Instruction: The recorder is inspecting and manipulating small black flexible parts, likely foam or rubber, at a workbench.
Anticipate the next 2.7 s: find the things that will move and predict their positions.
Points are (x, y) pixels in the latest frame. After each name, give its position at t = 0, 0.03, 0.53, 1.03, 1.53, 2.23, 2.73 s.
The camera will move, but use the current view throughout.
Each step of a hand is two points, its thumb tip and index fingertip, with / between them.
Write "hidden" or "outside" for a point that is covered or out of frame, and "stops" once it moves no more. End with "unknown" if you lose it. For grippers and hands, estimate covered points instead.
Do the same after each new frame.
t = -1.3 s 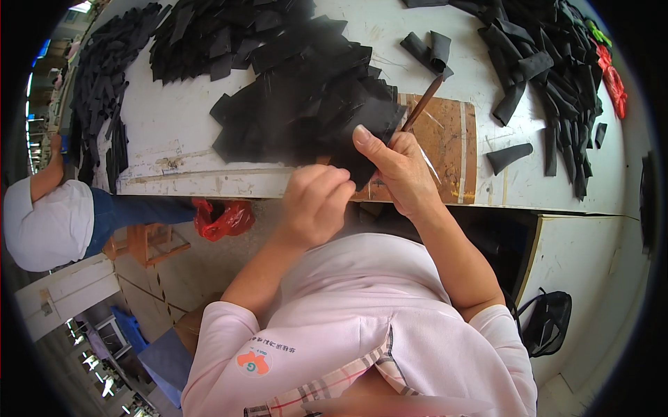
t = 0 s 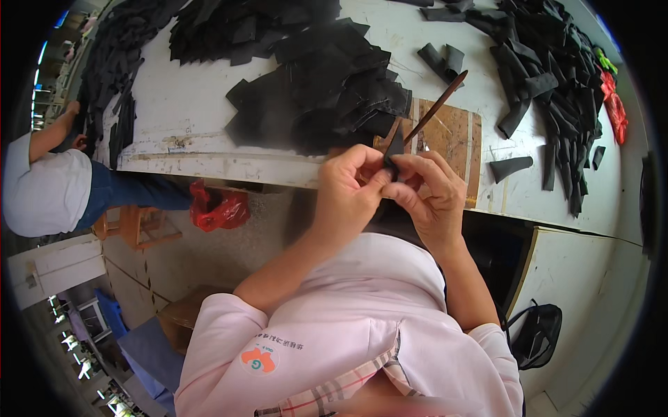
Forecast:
black fabric sleeve: (392, 156) (392, 155) (379, 141) (399, 181) (422, 154) (422, 104) (421, 81)
left hand: (386, 166)/(385, 166) (391, 171)/(389, 170) (374, 172)/(374, 151) (390, 205)/(404, 168) (413, 151)/(415, 137) (399, 99)/(423, 90) (410, 85)/(409, 63)
right hand: (390, 184)/(401, 161) (391, 181)/(401, 160) (393, 163)/(392, 163) (412, 164)/(411, 173) (436, 147)/(441, 157) (437, 101)/(434, 129) (421, 128)/(449, 111)

